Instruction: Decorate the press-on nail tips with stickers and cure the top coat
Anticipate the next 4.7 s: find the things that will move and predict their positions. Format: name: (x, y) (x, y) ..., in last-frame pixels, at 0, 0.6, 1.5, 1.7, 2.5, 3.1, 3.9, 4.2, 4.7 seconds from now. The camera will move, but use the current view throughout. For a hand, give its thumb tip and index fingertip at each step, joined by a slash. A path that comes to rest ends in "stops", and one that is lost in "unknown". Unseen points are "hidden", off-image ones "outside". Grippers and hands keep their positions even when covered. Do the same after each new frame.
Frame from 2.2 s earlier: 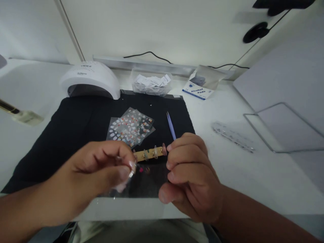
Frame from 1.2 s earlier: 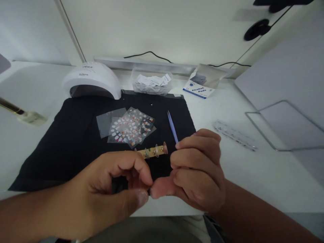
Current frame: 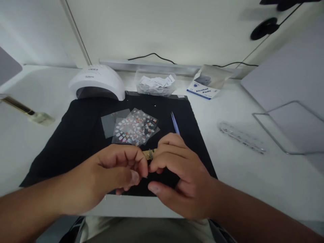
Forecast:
purple tweezers: (175, 124) (175, 124) (175, 124) (175, 124) (178, 140) (259, 102) (210, 139) (194, 139) (184, 139)
left hand: (140, 179)/(144, 179) (144, 174)/(149, 167) (141, 163)/(146, 171) (136, 158)/(139, 164) (122, 131)/(124, 127) (124, 138)/(129, 134) (134, 153)/(138, 152) (134, 155)/(137, 159) (133, 156)/(134, 162)
right hand: (151, 181)/(154, 178) (154, 170)/(156, 180) (155, 181)/(141, 166) (170, 161)/(160, 148) (183, 130)/(179, 134) (235, 100)/(232, 104) (201, 138)/(178, 137) (190, 138)/(169, 140) (182, 137)/(163, 141)

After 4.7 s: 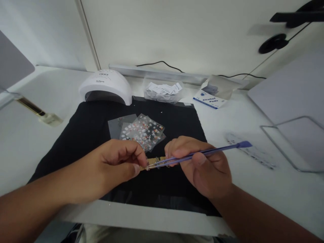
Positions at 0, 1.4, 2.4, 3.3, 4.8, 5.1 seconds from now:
purple tweezers: (197, 155) (226, 156) (189, 151) (186, 152) (190, 149) (197, 144)
left hand: (142, 166)/(142, 173) (144, 171)/(148, 156) (147, 169)/(143, 166) (148, 169)/(144, 167) (147, 170)/(145, 166) (141, 158)/(149, 165)
right hand: (195, 152)/(175, 155) (205, 151)/(192, 148) (180, 154)/(171, 148) (178, 156)/(170, 148) (181, 151)/(172, 147) (191, 139)/(188, 140)

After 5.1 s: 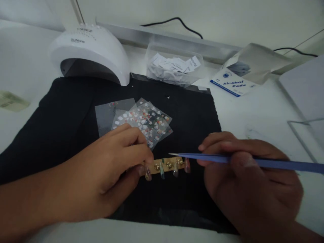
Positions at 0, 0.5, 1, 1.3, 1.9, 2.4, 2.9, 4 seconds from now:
purple tweezers: (248, 161) (267, 161) (280, 163) (280, 163) (281, 162) (281, 163) (281, 164) (286, 164)
stack of colorful patterned sticker sheets: (142, 122) (142, 122) (142, 122) (142, 122) (146, 120) (149, 120) (153, 120) (153, 120)
left hand: (138, 164)/(149, 177) (145, 162)/(151, 175) (146, 161)/(147, 175) (147, 161)/(146, 176) (150, 159)/(146, 176) (149, 161)/(146, 178) (149, 161)/(148, 174) (135, 172)/(150, 183)
right hand: (225, 144)/(224, 150) (228, 144)/(231, 148) (230, 144)/(228, 150) (231, 144)/(227, 148) (231, 143)/(230, 148) (235, 145)/(230, 148) (242, 147)/(231, 150) (245, 148)/(234, 152)

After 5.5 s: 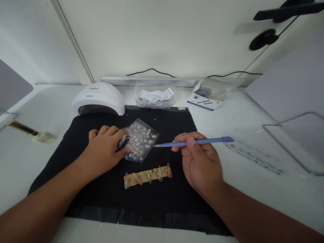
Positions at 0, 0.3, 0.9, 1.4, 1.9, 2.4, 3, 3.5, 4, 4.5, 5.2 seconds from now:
purple tweezers: (194, 142) (200, 139) (199, 135) (195, 133) (197, 134) (198, 135) (247, 148) (243, 181) (233, 166) (220, 165) (214, 157)
clear, nearly empty sticker sheet: (123, 133) (119, 140) (115, 141) (108, 145) (112, 128) (115, 132) (121, 119) (147, 132) (157, 145) (155, 156) (156, 136)
left hand: (127, 146)/(128, 135) (127, 145)/(124, 133) (121, 149)/(119, 125) (115, 136)/(117, 120) (110, 124)/(105, 124) (111, 123)/(110, 125) (122, 133)/(118, 137) (152, 161)/(152, 164) (143, 161)/(142, 132) (141, 162)/(138, 122) (152, 171)/(155, 147)
right hand: (186, 134)/(182, 140) (194, 132)/(189, 137) (193, 127)/(189, 133) (189, 125)/(185, 132) (190, 126)/(185, 132) (191, 127)/(186, 133) (252, 142)/(227, 145) (242, 189)/(216, 179) (230, 163)/(211, 159) (217, 165)/(198, 161) (212, 152)/(196, 152)

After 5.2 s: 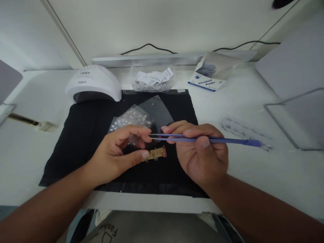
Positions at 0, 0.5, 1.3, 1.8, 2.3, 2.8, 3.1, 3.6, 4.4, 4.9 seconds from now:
purple tweezers: (205, 139) (201, 142) (185, 135) (189, 148) (196, 153) (198, 152) (196, 149) (194, 151) (190, 150) (196, 159)
clear, nearly empty sticker sheet: (149, 122) (131, 121) (127, 120) (137, 123) (143, 127) (144, 129) stops
left hand: (148, 153)/(151, 132) (136, 138)/(134, 123) (131, 133)/(128, 118) (135, 146)/(137, 123) (140, 151)/(142, 142) (140, 152)/(146, 136) (139, 151)/(146, 140) (140, 152)/(145, 147) stops
right hand: (204, 135)/(187, 136) (203, 138)/(184, 139) (185, 133)/(172, 134) (194, 156)/(171, 150) (197, 167)/(174, 154) (194, 158)/(173, 151) (191, 154)/(172, 148) (191, 156)/(171, 150) (190, 157)/(168, 151) (193, 167)/(170, 157)

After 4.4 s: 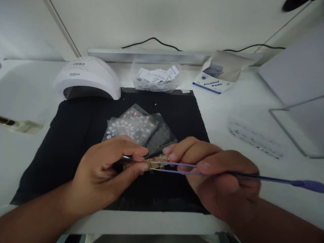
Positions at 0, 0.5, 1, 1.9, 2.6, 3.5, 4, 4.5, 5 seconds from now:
purple tweezers: (234, 175) (247, 190) (235, 189) (230, 186) (219, 150) hidden hidden (242, 176) (233, 166)
clear, nearly empty sticker sheet: (151, 140) (153, 138) (154, 141) (152, 143) (151, 142) (156, 178) (154, 174) (153, 153) (152, 176)
left hand: (143, 162)/(150, 156) (145, 164)/(152, 158) (145, 166)/(154, 161) (145, 167)/(154, 161) (140, 154)/(145, 143) (145, 156)/(140, 164) (140, 157)/(148, 158) (137, 154)/(146, 166) (137, 169)/(146, 145)
right hand: (229, 183)/(198, 173) (235, 198)/(203, 185) (233, 205)/(206, 187) (241, 199)/(205, 187) (229, 140)/(213, 150) unknown

